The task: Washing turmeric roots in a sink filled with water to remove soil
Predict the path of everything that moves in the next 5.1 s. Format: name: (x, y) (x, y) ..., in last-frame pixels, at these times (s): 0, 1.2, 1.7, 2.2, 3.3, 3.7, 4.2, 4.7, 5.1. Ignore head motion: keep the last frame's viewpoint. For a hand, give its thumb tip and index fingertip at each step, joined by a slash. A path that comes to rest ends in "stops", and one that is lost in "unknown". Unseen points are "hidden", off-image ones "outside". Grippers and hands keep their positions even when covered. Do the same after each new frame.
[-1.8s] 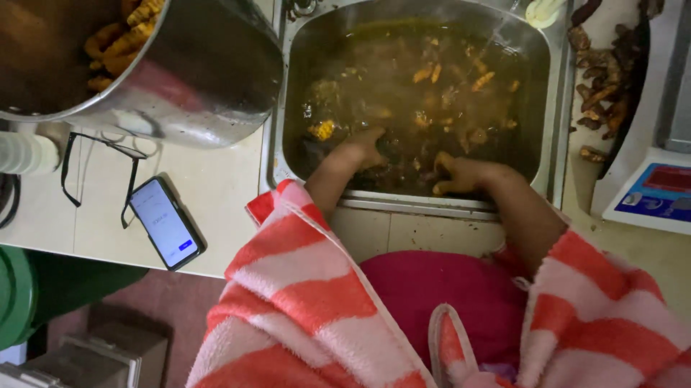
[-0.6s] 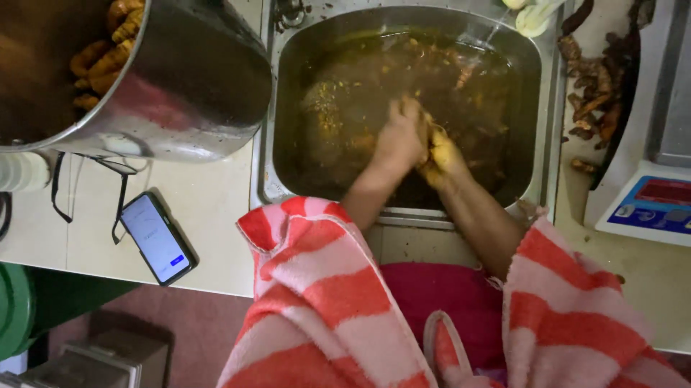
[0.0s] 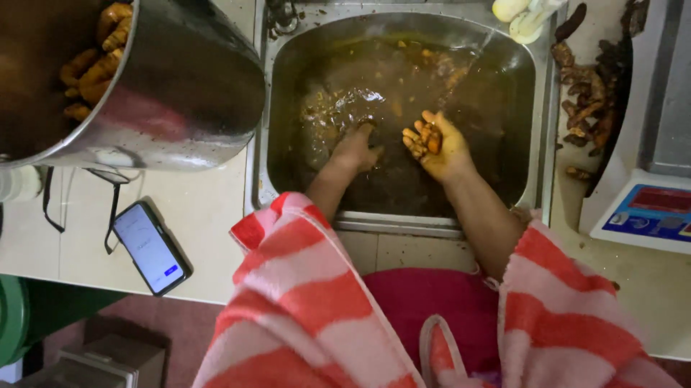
dark metal scouring pad: hidden (398, 164) (384, 149) (385, 144) (389, 128) (387, 126) (385, 122) (383, 120) (393, 120)
knobby orange turmeric root: (429, 139) (432, 131) (403, 141) (410, 138) (408, 151) (414, 146) (403, 137) (408, 140) (413, 142)
left hand: (381, 150)/(373, 130) (416, 148)/(414, 143) (398, 128)/(393, 131) (396, 131)/(384, 130) (387, 140)/(386, 140) (401, 133)/(397, 126) (388, 116)/(376, 107) (389, 118)/(385, 107) (403, 126)/(393, 108)
right hand: (438, 108)/(424, 117) (438, 114)/(438, 115) (394, 152)/(398, 131) (407, 145)/(404, 133) (404, 144)/(397, 137) (403, 151)/(398, 149) (406, 138)/(399, 127) (410, 136)/(405, 135) (402, 150)/(405, 143)

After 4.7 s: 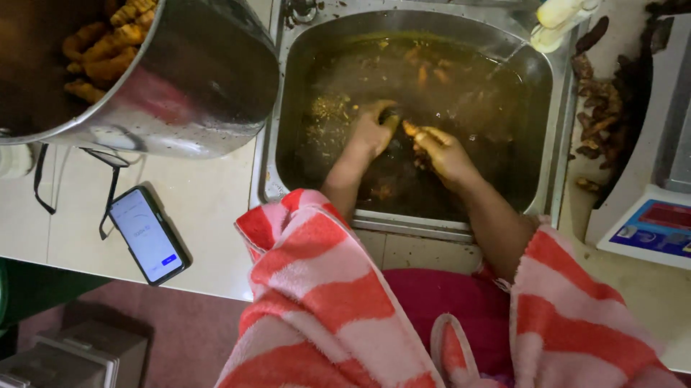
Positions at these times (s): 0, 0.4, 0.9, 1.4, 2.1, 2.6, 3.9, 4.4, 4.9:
dark metal scouring pad: (391, 116) (402, 117) (418, 111) (409, 115) hidden hidden (398, 129) (418, 139) (359, 108)
knobby orange turmeric root: (416, 139) (419, 141) (424, 143) (424, 134) hidden hidden (429, 127) (429, 141) (415, 133)
left hand: (397, 115)/(394, 104) (412, 124)/(403, 105) (421, 116)/(408, 110) (405, 109)/(406, 101) (431, 115)/(424, 102) (428, 121)/(423, 100) (412, 132)/(404, 125) (428, 140)/(424, 126) (368, 106)/(357, 104)
right hand: (418, 135)/(414, 134) (408, 149)/(411, 142) (410, 143)/(413, 137) (416, 137)/(419, 127) (414, 143)/(417, 128) (410, 147)/(417, 136) (417, 127)/(423, 129) (419, 149)/(423, 146) (412, 138)/(413, 122)

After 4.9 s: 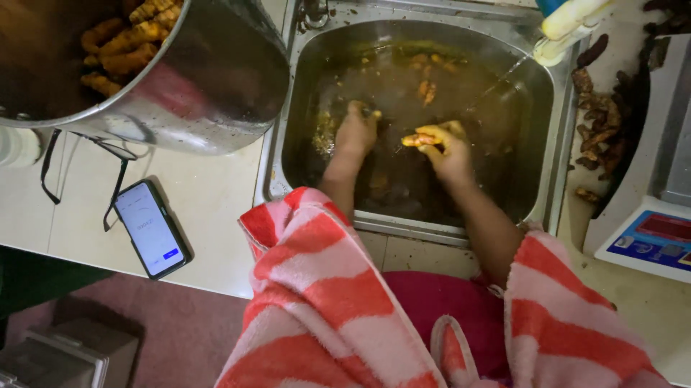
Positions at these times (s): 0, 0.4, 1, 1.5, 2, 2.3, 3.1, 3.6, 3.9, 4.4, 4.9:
dark metal scouring pad: (366, 113) (404, 140) (407, 166) (384, 138) (430, 137) hidden hidden hidden hidden hidden (393, 113)
knobby orange turmeric root: (421, 140) (434, 144) (430, 157) (423, 156) (444, 149) (445, 146) (446, 136) (439, 148) (442, 145) (446, 140) (452, 133)
left hand: (376, 112)/(364, 109) (415, 142)/(410, 138) (423, 180)/(421, 147) (402, 142)/(386, 127) (442, 135)/(428, 118) (445, 138)/(435, 127) (378, 133)/(375, 114) (437, 145)/(441, 136) (432, 150)/(440, 141) (434, 148)/(444, 139) (411, 118)/(398, 104)
right hand: (418, 145)/(419, 129) (419, 150)/(426, 139) (436, 131)/(430, 134) (429, 145)/(420, 145) (447, 128)/(435, 129) (440, 133)/(430, 131) (452, 122)/(441, 113) (443, 129)/(437, 118) (434, 131)/(433, 118) (439, 131)/(435, 118) (458, 119)/(446, 117)

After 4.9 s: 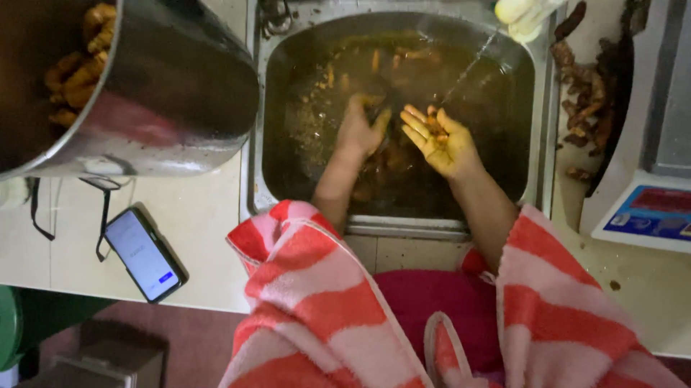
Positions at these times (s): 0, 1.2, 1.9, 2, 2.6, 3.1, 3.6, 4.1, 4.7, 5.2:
dark metal scouring pad: (374, 111) (406, 119) (414, 126) (415, 127) (422, 134) (364, 127) hidden hidden (350, 108) (375, 126)
knobby orange turmeric root: (435, 125) (433, 127) (435, 119) (431, 123) (431, 116) (407, 128) (421, 127) (398, 154) (401, 142) (406, 141)
left hand: (392, 114)/(377, 101) (428, 132)/(431, 124) (436, 135)/(439, 127) (407, 123)/(405, 114) (428, 147)/(427, 119) (374, 141)/(362, 118) (413, 123)/(409, 113) (404, 108)/(388, 99) (364, 105)/(356, 99) (401, 143)/(391, 132)
right hand: (440, 110)/(427, 109) (440, 110)/(431, 108) (440, 106)/(431, 107) (440, 105)/(431, 106) (446, 103)/(420, 105) (407, 136)/(408, 118) (416, 137)/(417, 124) (390, 149)/(389, 135) (406, 137)/(397, 123) (402, 141)/(391, 133)

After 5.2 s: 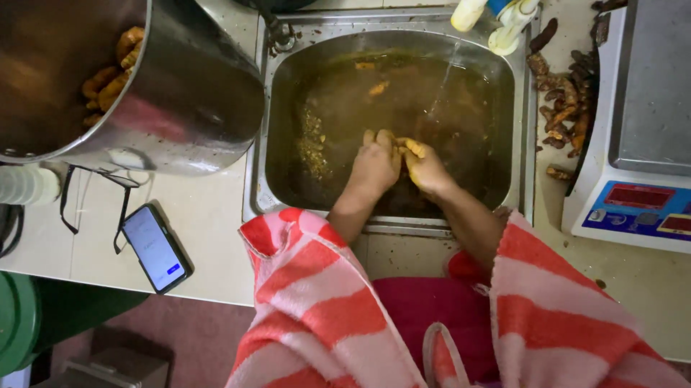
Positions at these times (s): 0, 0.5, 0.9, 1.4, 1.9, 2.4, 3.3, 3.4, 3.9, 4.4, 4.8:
dark metal scouring pad: (372, 133) (395, 150) (378, 153) (380, 141) (360, 131) (397, 154) (364, 131) (373, 141) hidden hidden hidden
knobby orange turmeric root: (403, 149) (403, 166) (400, 155) (402, 154) (399, 152) (418, 167) (457, 119) (453, 119) hidden hidden hidden
left hand: (397, 150)/(388, 140) (396, 152)/(389, 137) (381, 128)/(382, 125) (385, 129)/(387, 122) (368, 136)/(358, 120) (403, 160)/(396, 142) (372, 140)/(359, 126) (382, 146)/(370, 130) (394, 139)/(384, 122) (415, 114)/(408, 107) (384, 118)/(383, 119)
right hand: (398, 148)/(388, 141) (398, 153)/(389, 150) (403, 148)/(395, 143) (405, 147)/(398, 139) (402, 149)/(395, 136) (411, 142)/(411, 151) (453, 116)/(457, 107) (448, 110)/(453, 100) (422, 133)/(423, 124) (415, 125)/(403, 120) (413, 139)/(402, 129)

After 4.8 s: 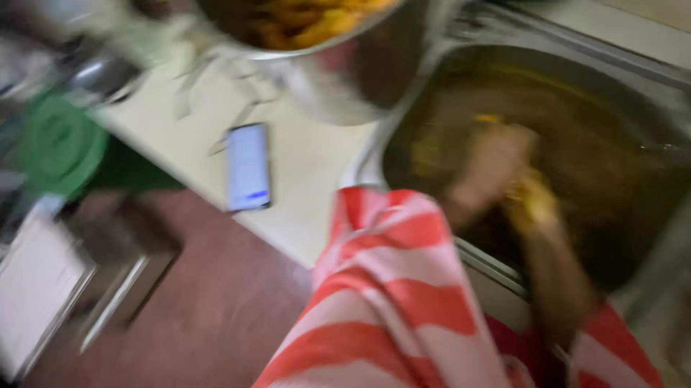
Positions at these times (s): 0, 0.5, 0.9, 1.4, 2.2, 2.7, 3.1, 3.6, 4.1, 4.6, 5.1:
dark metal scouring pad: hidden hidden hidden (518, 181) (504, 172) (504, 164) (504, 157) (472, 140) (474, 144) (506, 164) (472, 139)
knobby orange turmeric root: hidden (518, 186) (515, 184) (522, 196) (510, 196) (506, 180) (503, 189) (508, 174) (502, 181) (510, 194) (508, 189)
left hand: (519, 152)/(516, 153) (520, 175)/(521, 166) (505, 164)/(505, 154) (516, 191)/(517, 169) (509, 175)/(502, 163) (469, 152)/(467, 133) (508, 164)/(496, 147) (487, 136)/(468, 129) (485, 145)/(467, 136) (514, 165)/(508, 150) (493, 137)/(475, 131)
right hand: (529, 185)/(521, 169) (531, 175)/(522, 168) (527, 169)/(529, 171) (536, 171)/(539, 179) (514, 176)/(522, 181) (504, 176)/(503, 174) (502, 178)/(499, 176) (505, 177)/(503, 168) (497, 180)/(499, 170) (515, 178)/(509, 175) (512, 178)/(507, 178)

